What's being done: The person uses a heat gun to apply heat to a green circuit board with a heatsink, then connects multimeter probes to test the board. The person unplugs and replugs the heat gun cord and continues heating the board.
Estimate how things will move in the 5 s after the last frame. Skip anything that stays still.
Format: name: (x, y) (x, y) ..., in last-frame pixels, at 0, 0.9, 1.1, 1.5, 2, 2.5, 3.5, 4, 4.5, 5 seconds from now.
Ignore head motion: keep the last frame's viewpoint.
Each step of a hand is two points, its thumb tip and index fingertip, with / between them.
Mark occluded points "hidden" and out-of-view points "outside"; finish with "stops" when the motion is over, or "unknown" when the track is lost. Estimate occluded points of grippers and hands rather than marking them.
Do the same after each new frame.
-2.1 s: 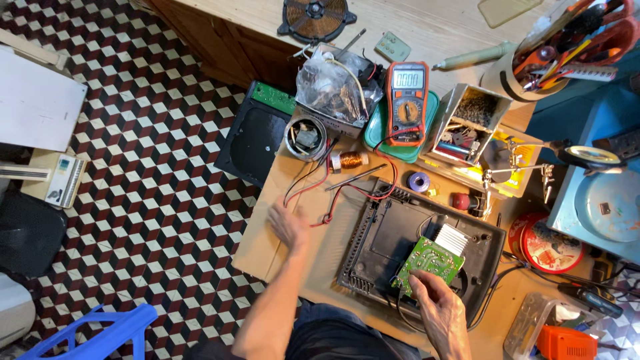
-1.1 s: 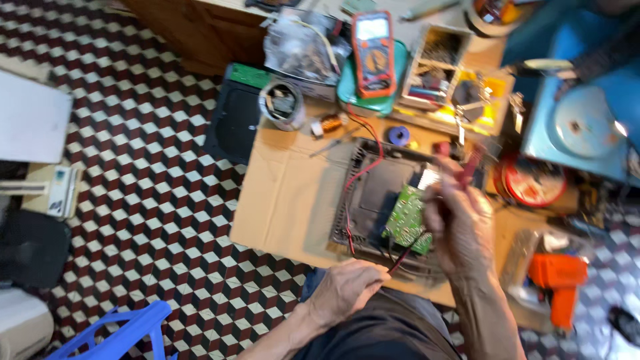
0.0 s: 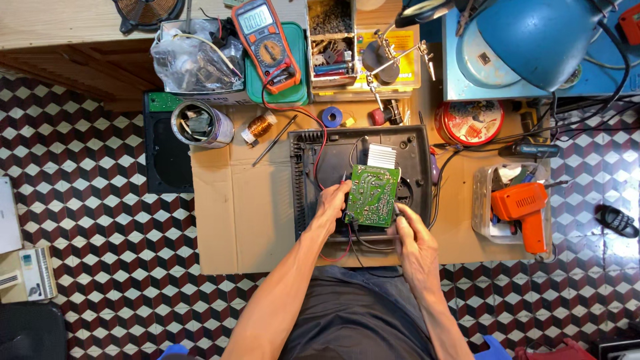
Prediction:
green circuit board with heatsink: (373, 192) (393, 181) (395, 181) (395, 180) (396, 179) (384, 183) (376, 186) stops
red multimeter probe: (343, 183) (361, 172) (368, 174) (370, 175) (372, 174) (355, 172) (339, 178) stops
black multimeter probe: (398, 211) (401, 194) (401, 194) (400, 192) (400, 191) (385, 189) (368, 189) stops
left hand: (350, 183)/(351, 194) (364, 177)/(363, 165) (369, 176)/(374, 168) (376, 177)/(377, 169) (377, 173)/(378, 169) (360, 173)/(361, 168) (348, 176)/(348, 173) stops
right hand: (402, 221)/(396, 206) (381, 200)/(399, 185) (380, 200)/(399, 184) (380, 199)/(398, 181) (382, 197)/(398, 180) (382, 189)/(380, 186) (365, 190)/(370, 189) stops

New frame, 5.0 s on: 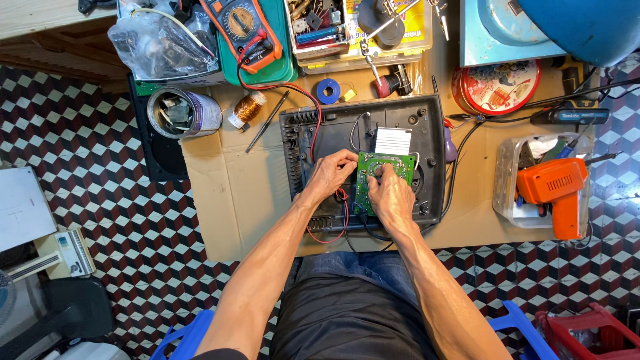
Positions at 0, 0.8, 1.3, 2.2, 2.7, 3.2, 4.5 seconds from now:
green circuit board with heatsink: (385, 176) (388, 180) (378, 186) (381, 187) stops
black multimeter probe: (378, 176) (381, 179) (379, 186) (379, 189) stops
right hand: (369, 179)/(380, 174) (373, 182)/(382, 179) (368, 184)/(377, 183) (371, 188)/(378, 189) stops

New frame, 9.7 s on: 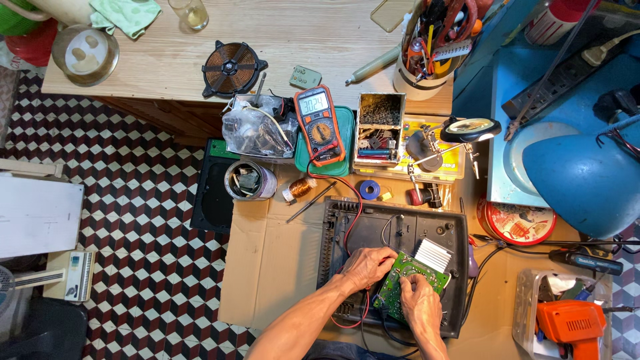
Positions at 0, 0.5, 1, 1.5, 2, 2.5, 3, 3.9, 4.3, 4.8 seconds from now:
green circuit board with heatsink: (412, 281) (412, 281) (413, 280) (413, 279) (412, 282) (415, 282) (414, 281) (420, 288) (452, 293) (481, 308)
red multimeter probe: (382, 261) (382, 261) (382, 261) (383, 260) (381, 263) (379, 260) (379, 258) (299, 244) stops
left hand: (392, 259)/(394, 257) (393, 260)/(394, 256) (392, 259)/(394, 256) (393, 259)/(394, 255) (393, 260)/(394, 257) (394, 259)/(394, 255) (394, 260)/(396, 255) (399, 281)/(394, 266) (435, 321)/(432, 295) (473, 321)/(466, 297)
right hand: (403, 278)/(407, 285) (403, 278)/(407, 285) (403, 277)/(407, 284) (403, 277)/(407, 284) (403, 278)/(407, 286) (405, 278)/(408, 283) (406, 278)/(408, 283) (420, 297)/(448, 289) (444, 310)/(450, 287) (500, 315)/(466, 282)

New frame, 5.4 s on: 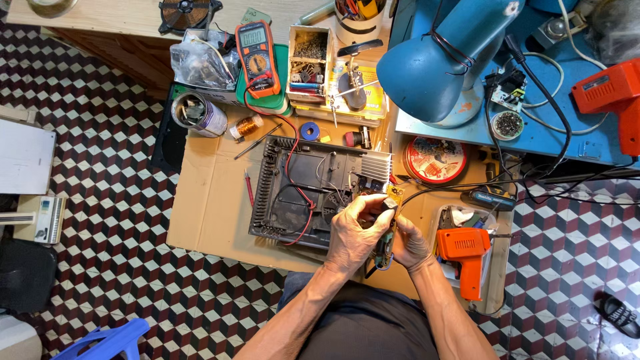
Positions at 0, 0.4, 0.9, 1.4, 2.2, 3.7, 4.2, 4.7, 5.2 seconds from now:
green circuit board with heatsink: (383, 210) (382, 210) (377, 211) (376, 213) (365, 220) (354, 208) (366, 201) (360, 201) (351, 205)
left hand: (391, 213)/(386, 197) (388, 206)/(385, 192) (379, 207)/(380, 191) (377, 207)/(378, 192) (367, 209)/(368, 199) (344, 205)/(343, 191) (346, 191)/(350, 187) (349, 178)/(357, 179) (343, 184)/(346, 180)
right hand: (403, 221)/(374, 207) (397, 222)/(372, 199) (390, 221)/(371, 193) (388, 220)/(368, 196) (379, 219)/(358, 200) (343, 214)/(365, 191) (344, 210)/(385, 192) (474, 266)/(515, 259) (482, 268)/(511, 259)

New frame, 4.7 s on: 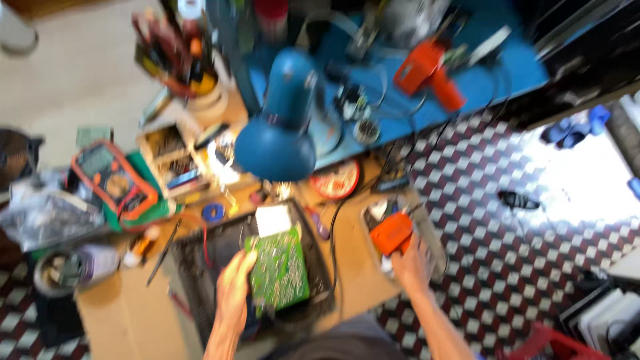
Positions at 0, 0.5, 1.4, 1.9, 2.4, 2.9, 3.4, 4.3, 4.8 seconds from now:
green circuit board with heatsink: (277, 265) (277, 267) (271, 282) (321, 271) stops
black power plug with cord: hidden (469, 79) (469, 79) (469, 79) (469, 79) (469, 79) (469, 75) (519, 66) outside
left hand: (251, 257)/(261, 250) (254, 257)/(257, 250) (252, 271)/(250, 267) (410, 252)/(408, 254) (461, 226)/(454, 222) (478, 180)/(468, 179) (488, 63)/(485, 49) (519, 71)/(516, 79) (515, 124)/(495, 125)
right hand: (396, 254)/(416, 230) (401, 251)/(414, 231) (424, 333)/(448, 314) (531, 274)/(522, 286) (573, 202)/(554, 203) (535, 98)/(526, 98) (479, 77)/(476, 74) (530, 64)/(525, 70) outside

